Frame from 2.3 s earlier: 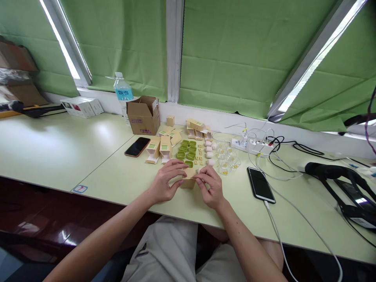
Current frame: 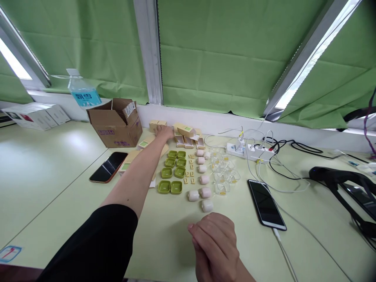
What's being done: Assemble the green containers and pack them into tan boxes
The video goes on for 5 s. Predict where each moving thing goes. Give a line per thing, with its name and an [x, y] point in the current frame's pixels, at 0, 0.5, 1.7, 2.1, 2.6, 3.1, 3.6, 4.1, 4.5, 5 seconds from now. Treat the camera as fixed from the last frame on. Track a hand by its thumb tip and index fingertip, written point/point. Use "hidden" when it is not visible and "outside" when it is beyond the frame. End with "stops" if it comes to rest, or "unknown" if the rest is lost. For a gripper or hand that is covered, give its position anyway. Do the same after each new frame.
tan cardboard box: [184, 130] [184, 130] [202, 172] [200, 175] [198, 176] [203, 177] [198, 179] [195, 180] [195, 184] [195, 184]
left hand: [178, 135]/[171, 128] [180, 136]/[184, 116] [191, 193]/[183, 167] [190, 195]/[200, 183] [191, 195]/[196, 178] [191, 211]/[196, 173] [194, 199]/[192, 174] [194, 196]/[187, 179] [197, 204]/[187, 183] [193, 198]/[186, 167]
right hand: [195, 238]/[185, 233] [196, 235]/[184, 231] [207, 189]/[215, 176] [205, 203]/[208, 184] [198, 205]/[203, 177] [203, 197]/[211, 173] [202, 205]/[205, 177] [195, 210]/[201, 181] [195, 207]/[201, 182] [194, 202]/[199, 180]

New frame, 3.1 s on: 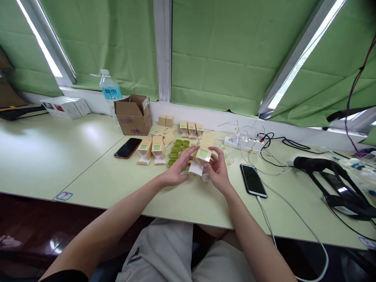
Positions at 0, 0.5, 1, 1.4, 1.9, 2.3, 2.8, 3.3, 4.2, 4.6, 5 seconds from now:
tan cardboard box: [203, 155] [199, 155] [197, 155] [197, 157] [197, 157] [185, 158] [184, 184] stops
green container lid: [182, 165] [182, 165] [182, 165] [182, 165] [182, 165] [182, 165] [182, 165] [182, 164] [189, 152] [190, 151] [193, 156]
small yellow plastic clip: hidden hidden hidden hidden hidden hidden hidden hidden [204, 151] [200, 152] [197, 156]
left hand: [193, 175]/[199, 147] [196, 163]/[195, 150] [197, 163]/[192, 154] [198, 168]/[192, 155] [195, 163]/[191, 144] [183, 169]/[187, 148] [171, 172]/[188, 163] [181, 169]/[182, 163] [190, 158]/[195, 145] [189, 153]/[193, 140] [192, 157]/[197, 148]
right hand: [203, 162]/[209, 149] [202, 166]/[205, 151] [197, 170]/[202, 154] [197, 169]/[201, 154] [196, 168]/[200, 154] [213, 159]/[217, 148] [201, 160]/[197, 162] [198, 160]/[196, 159] [207, 148]/[207, 150] [201, 152]/[201, 149] [199, 155]/[195, 156]

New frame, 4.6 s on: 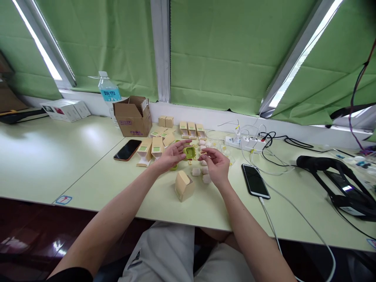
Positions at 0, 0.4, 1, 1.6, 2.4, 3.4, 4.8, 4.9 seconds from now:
small yellow plastic clip: [200, 154] [197, 157] [196, 156] [194, 155] [192, 156] hidden hidden hidden
left hand: [188, 155]/[193, 141] [192, 159]/[197, 149] [193, 162]/[199, 153] [189, 158]/[195, 150] [188, 158]/[194, 148] [189, 159]/[194, 151] [184, 151]/[188, 141] [183, 150]/[187, 140]
right hand: [201, 154]/[202, 150] [200, 157]/[195, 157] [199, 157]/[195, 159] [199, 158]/[193, 156] [194, 161]/[189, 157] [194, 164]/[188, 160] [218, 157]/[213, 156] [220, 161]/[216, 162]

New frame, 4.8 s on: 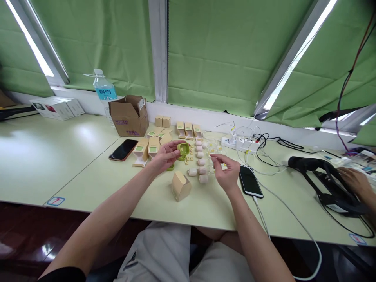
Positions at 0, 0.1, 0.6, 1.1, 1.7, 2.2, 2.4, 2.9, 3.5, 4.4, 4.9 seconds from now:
green container lid: [184, 150] [184, 149] [183, 148] [184, 149] [190, 153] stops
white cylindrical insert: [203, 179] [203, 179] [202, 177] [192, 153] [195, 155] stops
left hand: [181, 152]/[184, 142] [180, 151]/[184, 141] [180, 148]/[185, 142] [185, 150]/[188, 143] [191, 156]/[194, 148] [195, 160]/[196, 149] [195, 159]/[195, 150] [190, 158]/[192, 147] stops
right hand: [213, 158]/[208, 156] [215, 161]/[212, 162] [205, 179]/[202, 174] [189, 153]/[190, 150] [194, 153]/[193, 153] [195, 153]/[195, 151] [196, 154]/[195, 151] [199, 152]/[194, 150] [194, 154]/[196, 151] [191, 156]/[195, 152] [192, 155]/[195, 154]

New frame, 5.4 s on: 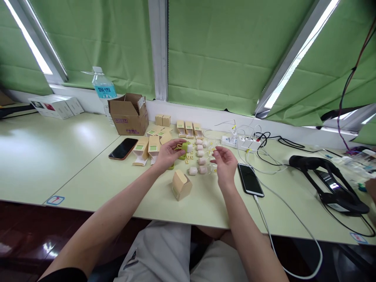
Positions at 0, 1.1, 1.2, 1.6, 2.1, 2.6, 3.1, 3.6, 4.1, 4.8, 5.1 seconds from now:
tan cardboard box: [181, 186] [181, 186] [181, 186] [181, 186] [181, 186] [181, 186] [181, 186] [179, 183] [181, 177] [183, 174] [184, 177]
green container lid: [184, 147] [182, 144] [184, 145] [190, 151] [191, 154] [191, 153] [198, 150] [201, 149] [209, 146] [188, 165] [185, 170]
small yellow plastic clip: [179, 146] [177, 144] [179, 144] [182, 147] [185, 151] hidden hidden hidden hidden [191, 164] [185, 168]
white cylindrical insert: [190, 148] [188, 145] [190, 146] [196, 152] [196, 156] [196, 156] hidden hidden hidden hidden hidden
clear plastic container cup: hidden [201, 149] [200, 150] [198, 153] [198, 157] [197, 157] [201, 157] [203, 156] [207, 152] [186, 173] hidden
left hand: [187, 152]/[186, 142] [185, 148]/[183, 139] [186, 150]/[185, 140] [191, 155]/[192, 146] [189, 152]/[191, 147] [190, 149]/[191, 143] [180, 195]/[174, 166] [174, 190]/[173, 168] [180, 182]/[185, 170] [184, 183]/[179, 170] [184, 183]/[178, 171]
right hand: [215, 150]/[216, 148] [202, 150]/[208, 141] [199, 153]/[204, 145] [196, 155]/[198, 147] [194, 156]/[196, 148] [195, 156]/[198, 147] [201, 153]/[204, 145] [202, 154]/[206, 144] [207, 151]/[208, 144] [185, 177]/[187, 160] [189, 178]/[184, 164]

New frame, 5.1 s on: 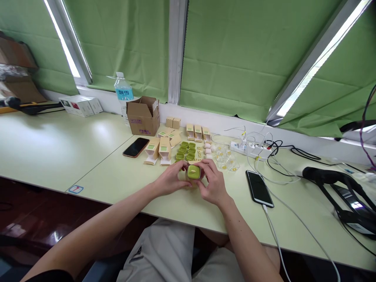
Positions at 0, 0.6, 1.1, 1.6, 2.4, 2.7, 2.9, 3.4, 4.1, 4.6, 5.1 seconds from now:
tan cardboard box: [192, 179] [193, 177] [192, 177] [190, 177] [189, 177] [189, 178] [189, 178] [189, 178] [188, 172] [182, 121] [183, 124]
left hand: [192, 184]/[187, 172] [193, 182]/[187, 170] [189, 177]/[188, 163] [192, 172]/[192, 163] [185, 171]/[187, 169] [187, 173]/[185, 174] [188, 172]/[186, 174] [186, 174]/[188, 178] [189, 175]/[190, 164] [183, 123]/[179, 120] [189, 127]/[184, 123]
right hand: [198, 180]/[194, 166] [195, 181]/[191, 171] [206, 172]/[205, 165] [197, 172]/[199, 165] [195, 176]/[195, 176] [196, 177]/[193, 177] [197, 175]/[193, 177] [197, 177]/[193, 179] [214, 168]/[208, 168] [215, 169]/[210, 168] [216, 173]/[210, 165]

